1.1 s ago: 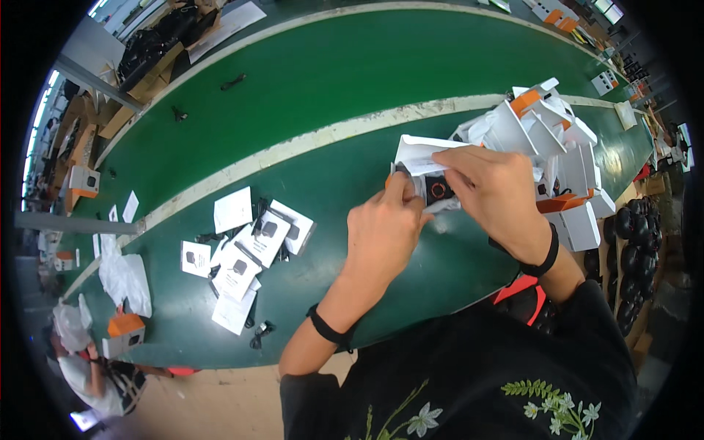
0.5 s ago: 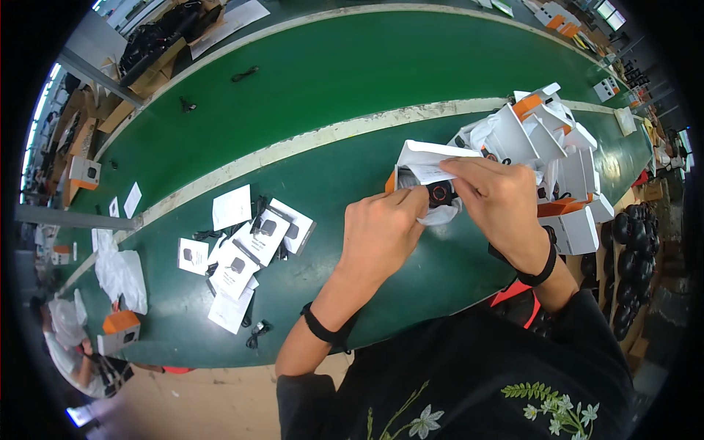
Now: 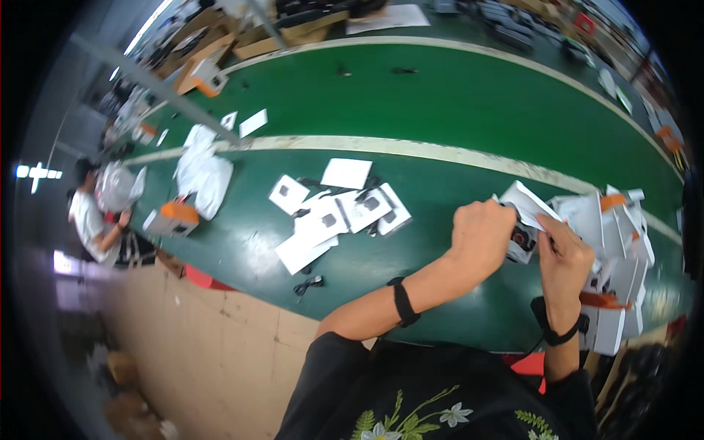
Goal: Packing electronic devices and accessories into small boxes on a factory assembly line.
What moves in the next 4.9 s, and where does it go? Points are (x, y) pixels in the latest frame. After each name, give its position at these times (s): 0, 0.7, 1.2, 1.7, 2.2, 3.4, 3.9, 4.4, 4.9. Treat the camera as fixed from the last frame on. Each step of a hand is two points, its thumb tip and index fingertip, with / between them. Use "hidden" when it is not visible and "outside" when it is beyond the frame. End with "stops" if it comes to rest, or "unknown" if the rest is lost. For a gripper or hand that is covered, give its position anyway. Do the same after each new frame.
white and orange product box: (521, 223) (556, 223) (519, 210) (525, 209) (551, 203) (556, 234) (538, 229) (528, 238) (509, 227)
small folded paper insert: (529, 217) (508, 220) (499, 212) hidden hidden hidden hidden hidden hidden
bundled black cable: (405, 71) (405, 71) (405, 71) (405, 71) (449, 99) (530, 221) hidden hidden hidden
left hand: (502, 229)/(497, 228) (493, 230)/(493, 222) (499, 230)/(499, 224) (454, 93)/(450, 94) (442, 109)/(445, 106) (496, 216)/(506, 210) (467, 208)/(482, 187) (477, 247)/(495, 227) (475, 235)/(499, 219)
right hand: (543, 233)/(542, 217) (527, 238)/(531, 232) (513, 231)/(518, 226) (523, 229)/(524, 212) (499, 265)/(553, 234) (501, 253)/(536, 215) (499, 253)/(512, 224) (498, 256)/(509, 224) (497, 258)/(522, 216)

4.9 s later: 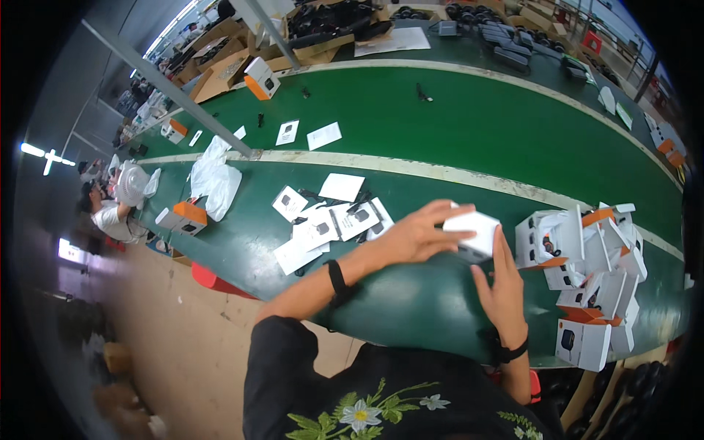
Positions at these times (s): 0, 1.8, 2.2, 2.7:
white and orange product box: (471, 234) (538, 107) stops
white paper leaflet: (323, 135) (361, 143) (325, 175) (344, 195)
white manual with product picture: (287, 132) (287, 132) (287, 132) (327, 129)
left hand: (456, 247)/(478, 232) (364, 150)/(357, 130) (326, 180)/(319, 162) (333, 142)/(316, 133)
right hand: (478, 271)/(503, 230) (505, 287)/(502, 278) stops

